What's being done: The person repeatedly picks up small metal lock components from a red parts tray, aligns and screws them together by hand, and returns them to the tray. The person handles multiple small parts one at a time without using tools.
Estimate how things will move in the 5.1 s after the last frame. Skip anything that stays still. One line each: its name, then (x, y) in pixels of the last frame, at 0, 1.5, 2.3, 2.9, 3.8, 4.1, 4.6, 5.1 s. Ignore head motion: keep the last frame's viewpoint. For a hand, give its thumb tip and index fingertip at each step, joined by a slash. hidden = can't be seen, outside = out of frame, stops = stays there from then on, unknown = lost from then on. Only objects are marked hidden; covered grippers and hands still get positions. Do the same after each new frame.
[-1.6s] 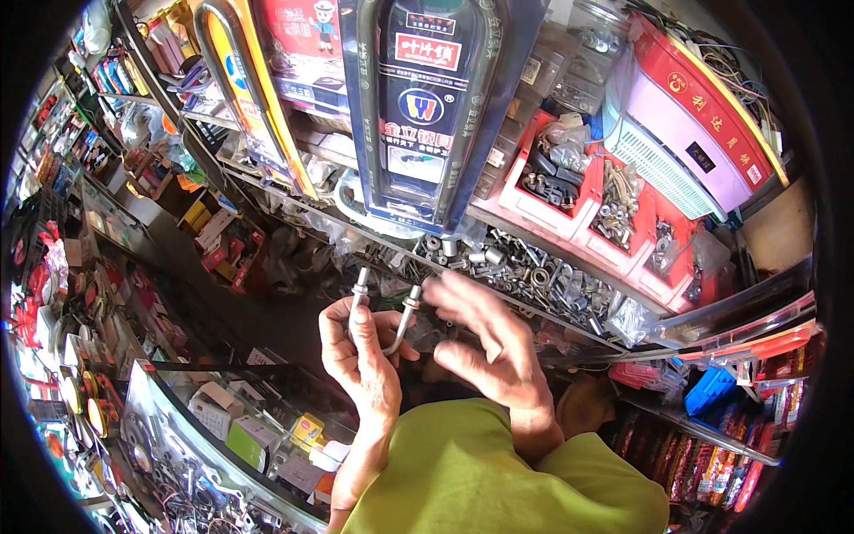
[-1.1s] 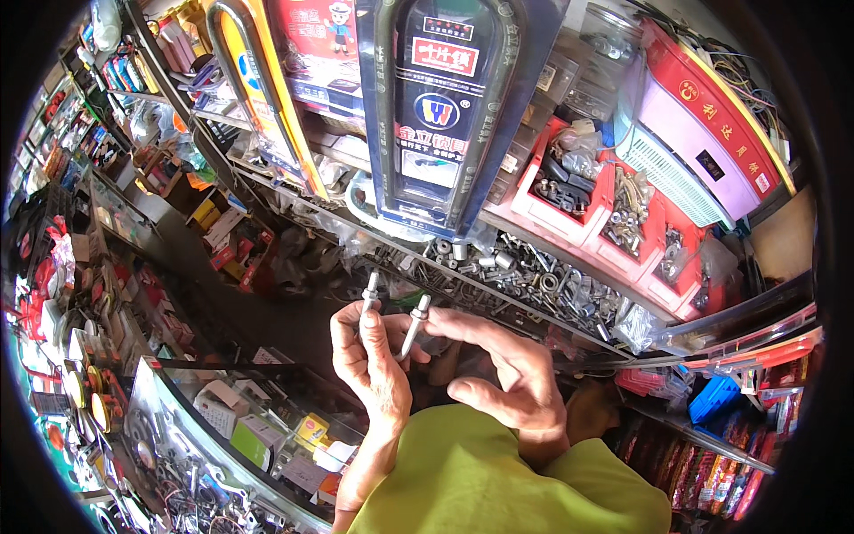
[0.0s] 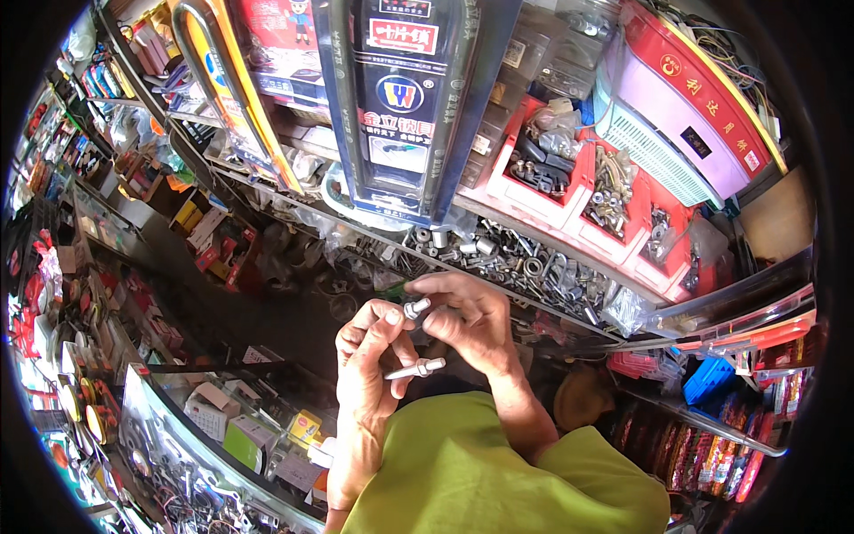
silver U-bolt: (398, 355) (384, 320) (389, 324) (394, 322) (416, 340) (404, 340) (411, 343) (410, 345)
small silver flange nut: (412, 310) (380, 274) (383, 275) (387, 275) (424, 295) (414, 290) (427, 294) (425, 292)
small silver flange nut: (424, 367) (425, 308) (428, 303) (433, 302) (459, 339) (438, 342) (451, 347) (444, 350)
left hand: (387, 310)/(402, 326) (404, 315)/(377, 294) (397, 319)/(384, 294) (412, 318)/(388, 294) (410, 312)/(418, 315) (395, 307)/(409, 309) (404, 312)/(420, 314) (400, 314)/(416, 317)
right hand: (426, 318)/(420, 290) (430, 312)/(422, 281) (445, 304)/(438, 276) (437, 315)/(435, 271) (436, 301)/(425, 271) (433, 284)/(436, 262) (426, 307)/(426, 278) (425, 311)/(424, 275)

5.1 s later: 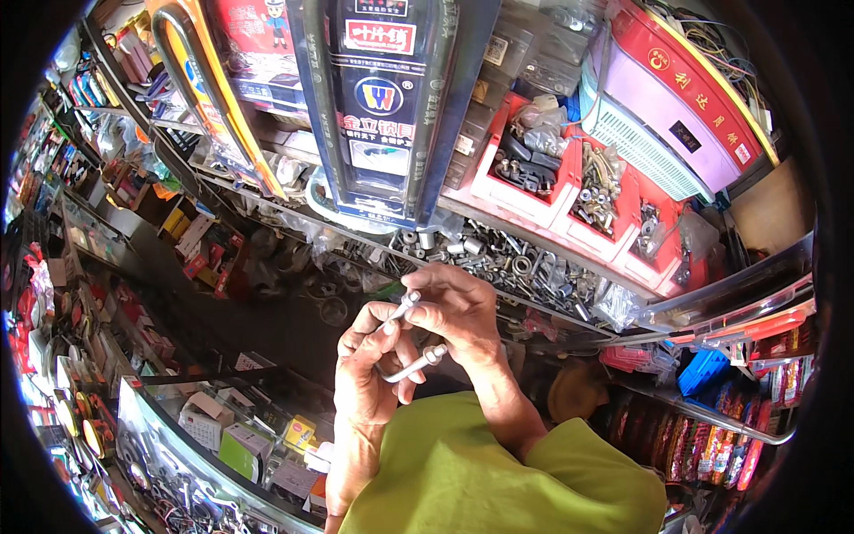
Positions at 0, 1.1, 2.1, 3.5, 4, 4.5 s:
silver U-bolt: (398, 351) (387, 350) (388, 349) (392, 341) (397, 348) (369, 352)
small silver flange nut: (411, 298) (398, 299) (396, 296) (402, 289) (388, 290) (373, 291)
small silver flange nut: (432, 355) (421, 353) (419, 349) (433, 337) (437, 337) (403, 347)
left hand: (386, 321)/(402, 323) (374, 316)/(394, 321) (373, 317)/(391, 320) (381, 311)/(396, 318) (383, 309)/(399, 318) (345, 314)/(367, 321)
right hand: (412, 316)/(409, 280) (397, 305)/(392, 267) (410, 304)/(397, 266) (402, 296)/(399, 278) (397, 287)/(401, 290) (368, 303)/(371, 288)

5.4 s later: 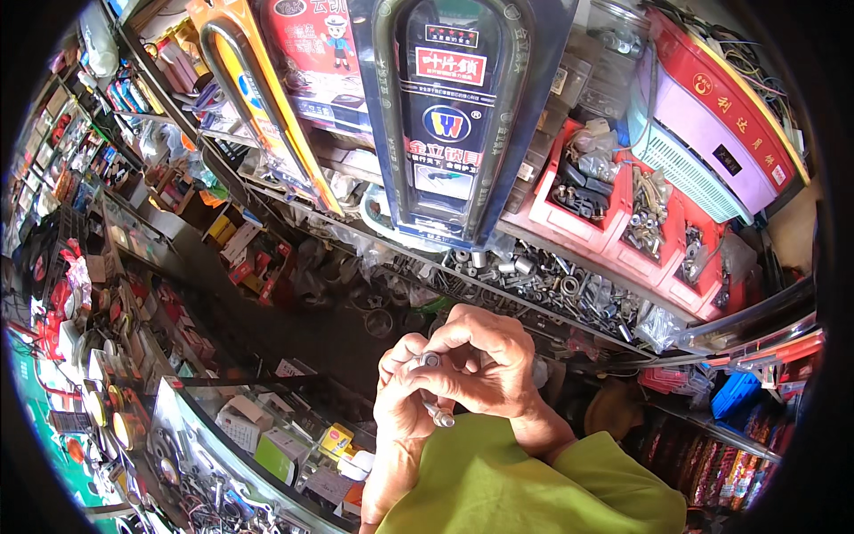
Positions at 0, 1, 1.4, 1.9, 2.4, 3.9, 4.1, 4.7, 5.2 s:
silver U-bolt: (431, 399) (429, 386) (428, 379) (436, 375) (443, 373) (451, 367) (458, 362) (475, 349) (407, 336)
small silver flange nut: (430, 359) (437, 347) (440, 333) (449, 322) (456, 317) (460, 316) (475, 313) (475, 313) hidden
small silver flange nut: (443, 419) (446, 407) (454, 393) (466, 380) (472, 376) (479, 369) (494, 362) (465, 335) (441, 312)
left hand: (410, 363)/(428, 353) (417, 348)/(433, 353) (414, 338)/(432, 354) (420, 332)/(441, 347) (426, 331)/(445, 349) (436, 334)/(453, 344) (448, 327)/(464, 340) (462, 315)/(478, 327) (432, 333)/(411, 323)
right hand: (415, 375)/(426, 348) (434, 357)/(426, 335) (441, 340)/(435, 324) (445, 332)/(442, 319) (453, 327)/(451, 318) (464, 319)/(457, 312) (479, 317)/(471, 307) (491, 307)/(483, 300) (457, 309)/(455, 308)

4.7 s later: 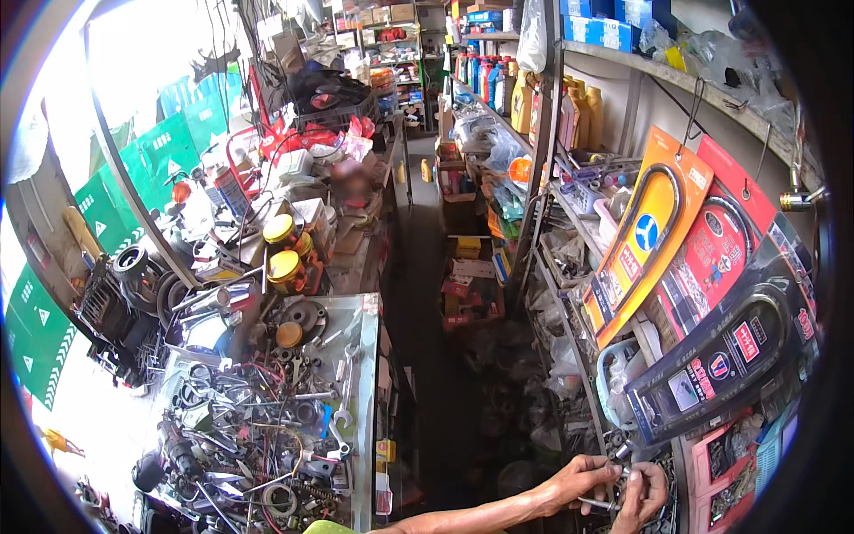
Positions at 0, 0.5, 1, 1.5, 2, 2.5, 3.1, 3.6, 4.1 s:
silver U-bolt: (599, 493) (593, 452) (596, 453) (600, 458) stops
small silver flange nut: (615, 478) (619, 454) (617, 457) (621, 463) (627, 472) stops
left hand: (618, 467)/(613, 482) (606, 462)/(599, 446) (604, 464)/(599, 446) (606, 470)/(602, 452) stops
right hand: (639, 474)/(636, 468) (627, 460)/(622, 460) (634, 461)/(627, 459) (628, 471)/(626, 464) (631, 474)/(626, 458) (629, 473)/(627, 460) (624, 467)/(624, 464) stops

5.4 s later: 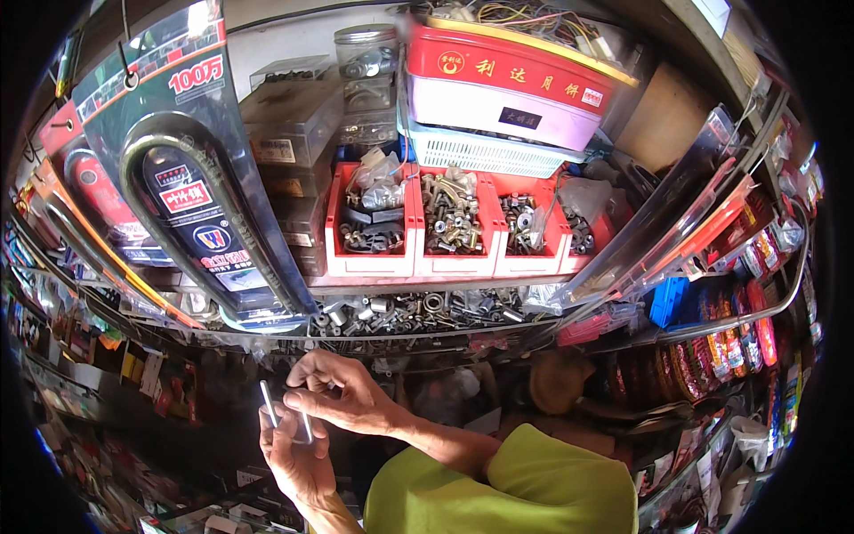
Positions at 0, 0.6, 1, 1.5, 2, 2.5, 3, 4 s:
silver U-bolt: (287, 419) (313, 417) (318, 422) (272, 413) (254, 411) (253, 409) (265, 409) (269, 438)
left hand: (284, 414)/(282, 412) (310, 413)/(307, 411) (310, 414)/(310, 418) (255, 400)/(266, 412) (239, 395)/(250, 410) (240, 392)/(250, 409) (253, 392)/(258, 407) (253, 418)/(262, 428)
right hand: (294, 400)/(291, 387) (326, 402)/(320, 406) (334, 411)/(337, 405) (284, 419)/(272, 411) (277, 405)/(289, 400) (269, 403)/(271, 399) (268, 393)/(281, 394) (305, 438)/(310, 427)

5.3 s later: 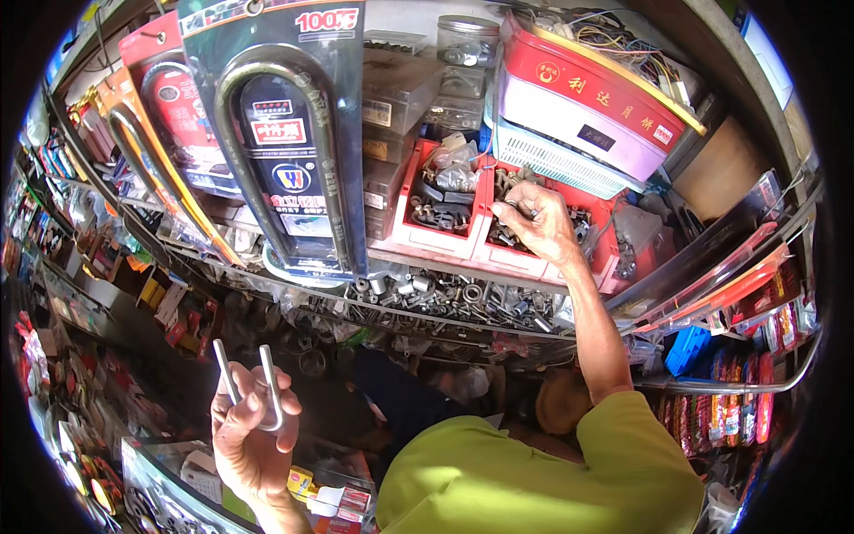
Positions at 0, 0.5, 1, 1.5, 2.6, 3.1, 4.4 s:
silver U-bolt: (252, 391) (340, 373) (401, 390) (417, 398) (394, 391) (373, 380) (388, 406)
left hand: (253, 398)/(248, 400) (333, 369)/(337, 371) (399, 385)/(397, 387) (415, 391)/(414, 392) (383, 381)/(389, 388) (361, 371)/(368, 380) (425, 417)/(411, 402)
right hand: (498, 210)/(509, 213) (510, 195)/(508, 197) (510, 197)/(509, 205) (516, 193)/(514, 204) (537, 179)/(523, 197) (548, 177)/(536, 186) (416, 394)/(444, 401)

